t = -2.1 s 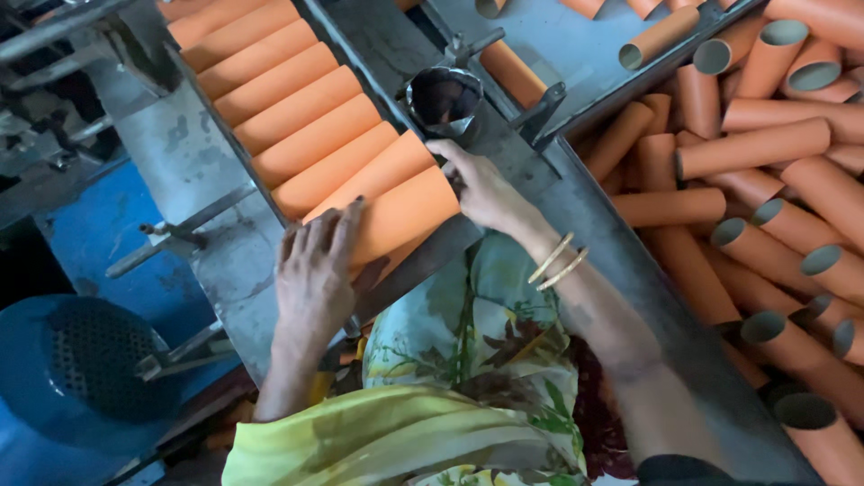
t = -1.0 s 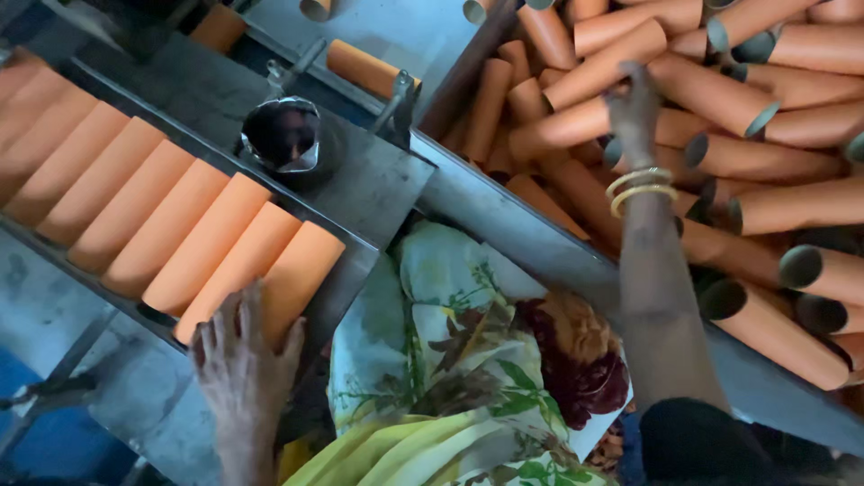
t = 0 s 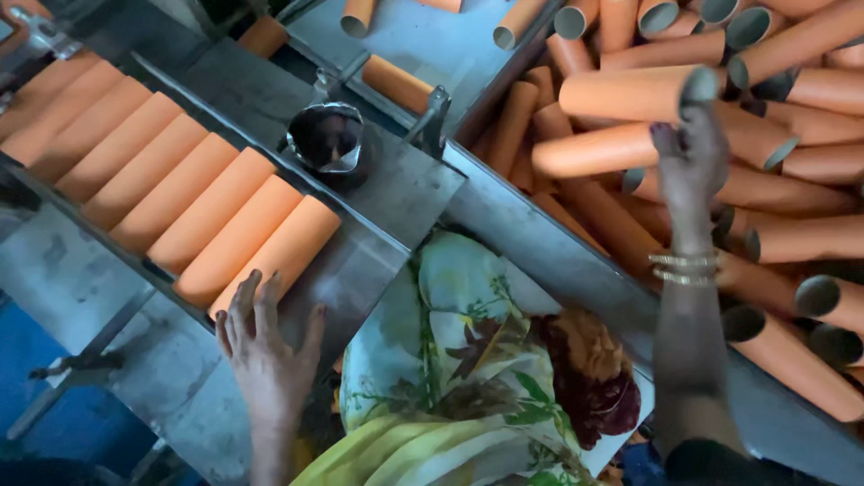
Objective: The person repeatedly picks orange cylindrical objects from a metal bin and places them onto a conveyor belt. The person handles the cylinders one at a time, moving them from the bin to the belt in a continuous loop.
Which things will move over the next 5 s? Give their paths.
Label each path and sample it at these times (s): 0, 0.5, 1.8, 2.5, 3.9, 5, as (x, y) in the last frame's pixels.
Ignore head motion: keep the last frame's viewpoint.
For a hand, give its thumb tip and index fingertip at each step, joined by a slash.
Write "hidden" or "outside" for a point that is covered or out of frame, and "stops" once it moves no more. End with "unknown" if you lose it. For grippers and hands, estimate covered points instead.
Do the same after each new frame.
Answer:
orange cardboard tube: (637, 93) (379, 267) (277, 258) (274, 236) (205, 195) (205, 195)
orange cardboard tube: (601, 150) (395, 342) (328, 278) (324, 253) (238, 258) (231, 212)
orange cardboard tube: hidden hidden hidden hidden (331, 244) (277, 267)
orange cardboard tube: hidden hidden hidden hidden (366, 290) (324, 287)
left hand: (319, 310)/(272, 276) (303, 320)/(258, 289) (335, 319)/(290, 270) (327, 306)/(287, 265) (296, 330)/(239, 289) (320, 319)/(270, 274)
right hand: (652, 124)/(666, 120) (453, 281)/(448, 263) (397, 221)/(378, 197) (513, 79)/(534, 52) (373, 227)/(383, 219) (525, 123)/(518, 102)

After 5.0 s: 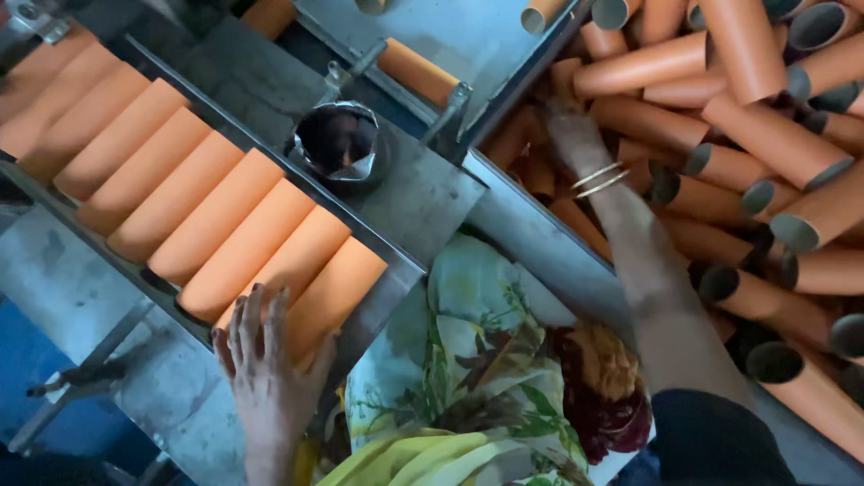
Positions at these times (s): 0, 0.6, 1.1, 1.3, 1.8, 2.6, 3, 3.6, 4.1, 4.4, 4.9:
orange cardboard tube: (286, 273) (246, 246) (246, 246) (246, 246) hidden hidden hidden hidden hidden hidden hidden
orange cardboard tube: (335, 297) (289, 264) (293, 282) (293, 282) hidden hidden hidden hidden hidden hidden hidden
orange cardboard tube: (564, 84) (609, 110) (454, 315) (386, 311) hidden hidden hidden hidden hidden hidden hidden
left hand: (330, 334)/(279, 288) (333, 329)/(278, 283) (445, 343)/(424, 285) (430, 326)/(409, 270) (600, 259)/(616, 196) (779, 302)/(854, 242) (639, 235)/(694, 190) (545, 200)/(547, 166) (724, 223)/(745, 180) (847, 280)/outside outside
right hand: (549, 119)/(543, 96) (618, 103)/(635, 96) (604, 331)/(605, 301) outside outside outside outside (808, 215)/(844, 175) outside outside outside

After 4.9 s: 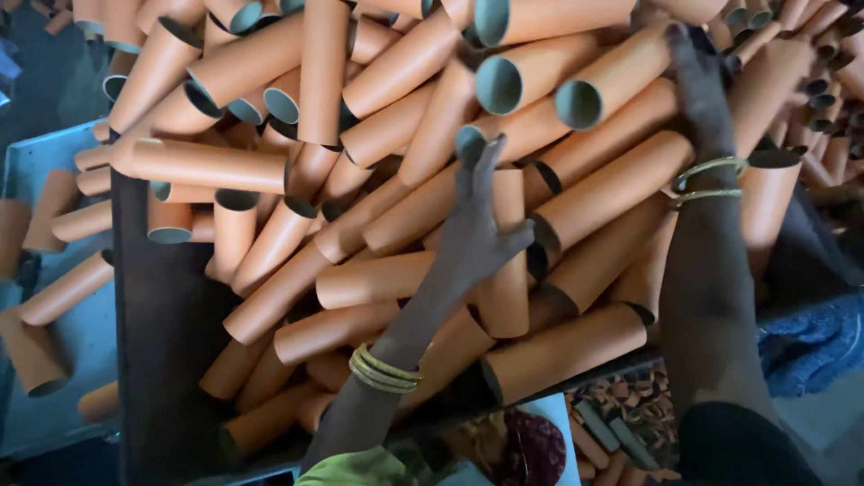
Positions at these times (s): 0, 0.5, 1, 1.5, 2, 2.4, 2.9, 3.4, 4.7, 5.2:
orange cardboard tube: hidden hidden hidden hidden hidden hidden (202, 267) outside outside outside
left hand: (532, 231)/(491, 138) (365, 277)/(283, 221) (260, 388)/(207, 359) (276, 427)/(232, 408) (271, 428)/(234, 403) (274, 425)/(227, 403) (270, 452)/(210, 429) outside outside outside
right hand: (679, 32)/(668, 34) (416, 134)/(407, 124) (327, 235)/(311, 170) (598, 25)/outside (621, 85)/(622, 74) (486, 109)/(477, 66) (335, 176)/(308, 127) outside (270, 400)/(218, 387) (196, 473)/(154, 483)

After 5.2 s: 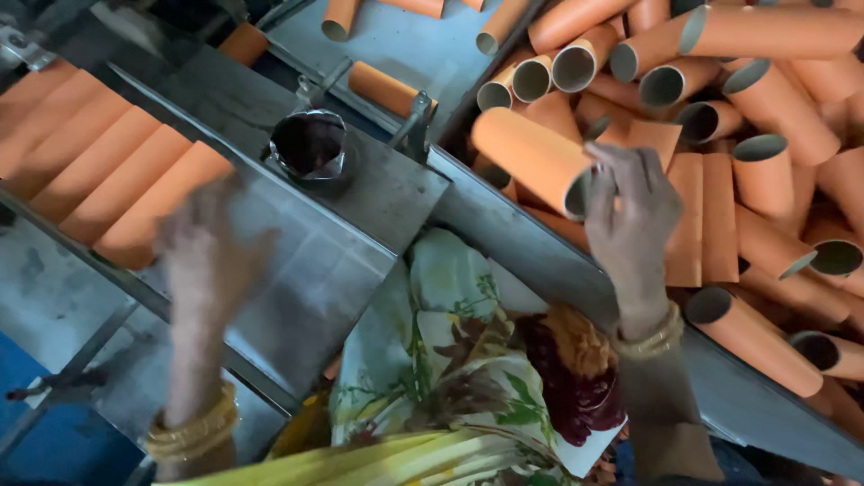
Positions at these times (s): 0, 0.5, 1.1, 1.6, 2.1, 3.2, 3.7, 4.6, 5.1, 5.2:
orange cardboard tube: (165, 203) (98, 175) (98, 175) (98, 175) (98, 175) hidden hidden hidden hidden hidden
orange cardboard tube: (533, 159) (261, 208) (153, 190) (84, 170) (84, 170) (84, 170) (84, 170) hidden hidden hidden
orange cardboard tube: hidden hidden (573, 63) (196, 214) (206, 190) (114, 179) (114, 179) (114, 179) hidden hidden
orange cardboard tube: hidden hidden hidden (184, 264) (230, 226) (131, 192) (131, 192) (131, 192) hidden hidden
orange cardboard tube: hidden hidden hidden hidden (569, 164) (394, 247) (201, 211) (155, 192) stops
orange cardboard tube: hidden hidden hidden hidden hidden (514, 176) (538, 184) (222, 224) (191, 214) (191, 214)
orange cardboard tube: hidden hidden hidden hidden hidden (503, 76) (503, 76) (513, 81) (478, 109) (405, 185)
left hand: (274, 239)/(224, 185) (280, 248)/(253, 190) (217, 235)/(166, 198) (270, 261)/(200, 199) (250, 262)/(177, 196) (371, 291)/(361, 213) (198, 262)/(157, 214) (224, 277)/(179, 219) (361, 262)/(317, 188) (381, 266)/(358, 184)
right hand: (602, 173)/(590, 151) (526, 92)/(538, 51) (640, 56)/(632, 38) (333, 188)/(297, 185) (461, 138)/(455, 112) (450, 274)/(438, 210) (542, 166)/(534, 149) (514, 122)/(519, 84) (515, 155)/(536, 126) (478, 218)/(483, 180)

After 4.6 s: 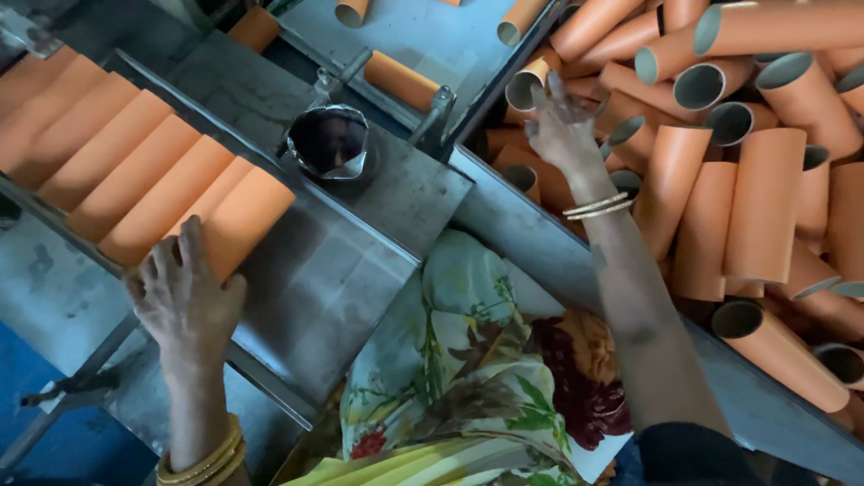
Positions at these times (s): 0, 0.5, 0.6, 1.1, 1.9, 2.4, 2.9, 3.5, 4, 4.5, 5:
orange cardboard tube: (236, 227) (214, 222) (214, 222) (214, 222) (214, 222) (214, 222) hidden hidden hidden hidden hidden
orange cardboard tube: (533, 81) (522, 121) (446, 200) (262, 244) (201, 225) (201, 225) (201, 225) (201, 225) hidden hidden hidden
orange cardboard tube: hidden hidden hidden hidden (601, 179) (350, 313) (275, 252) (275, 252) (275, 252) (275, 252) hidden
orange cardboard tube: hidden hidden hidden hidden (652, 145) (471, 254) (541, 271) (250, 247) (259, 250) stops
orange cardboard tube: (670, 189) (670, 189) (670, 189) (670, 189) (670, 189) (670, 189) (670, 189) (661, 189) (495, 253) (257, 259) (255, 248)
left hand: (236, 280)/(191, 220) (383, 269)/(342, 195) (403, 274)/(386, 192) (261, 286)/(223, 226) (308, 271)/(263, 225) (352, 314)/(337, 252) (377, 307)/(327, 235) (258, 277)/(206, 216) (419, 326)/(381, 240) (273, 293)/(228, 225) (262, 280)/(223, 235)
right hand: (531, 122)/(538, 83) (549, 165)/(574, 137) (510, 230)/(519, 191) (525, 173)/(507, 151) (696, 187)/(696, 168) (526, 251)/(540, 239) (534, 293)/(545, 284) (644, 141)/(670, 118) (488, 309)/(529, 289) (590, 133)/(574, 92) (629, 137)/(629, 134)

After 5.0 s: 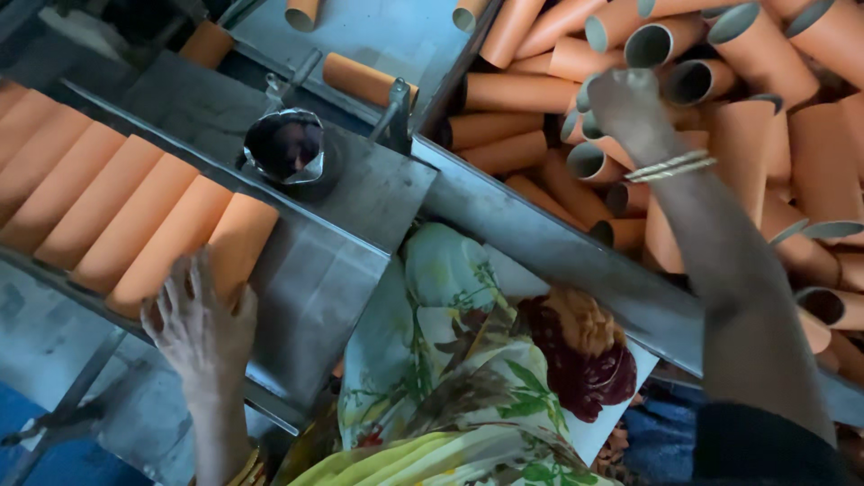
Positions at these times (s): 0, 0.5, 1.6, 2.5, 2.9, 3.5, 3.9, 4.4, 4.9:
orange cardboard tube: hidden (485, 181) (169, 244) stops
orange cardboard tube: hidden (480, 251) (445, 307) (242, 265) (230, 261) (175, 254) stops
orange cardboard tube: hidden hidden hidden (719, 131) (369, 209) (249, 242) (245, 238) (234, 227) (234, 223)
orange cardboard tube: hidden hidden hidden (644, 156) (378, 280) (295, 283) (286, 275) (272, 271) (272, 270)
left hand: (246, 289)/(200, 248) (429, 320)/(415, 263) (421, 340)/(413, 269) (266, 302)/(218, 258) (268, 310)/(212, 273) (314, 322)/(255, 256) (295, 316)/(229, 253) (279, 311)/(210, 248) (277, 306)/(208, 247)
right hand: (599, 108)/(599, 106) (573, 221)/(575, 211) (549, 314)/(541, 298) (705, 183)/(693, 165) (462, 225)/(437, 238) (296, 238)/(283, 237) (287, 226)/(237, 198) (534, 56)/(515, 22) (565, 33)/(565, 10)

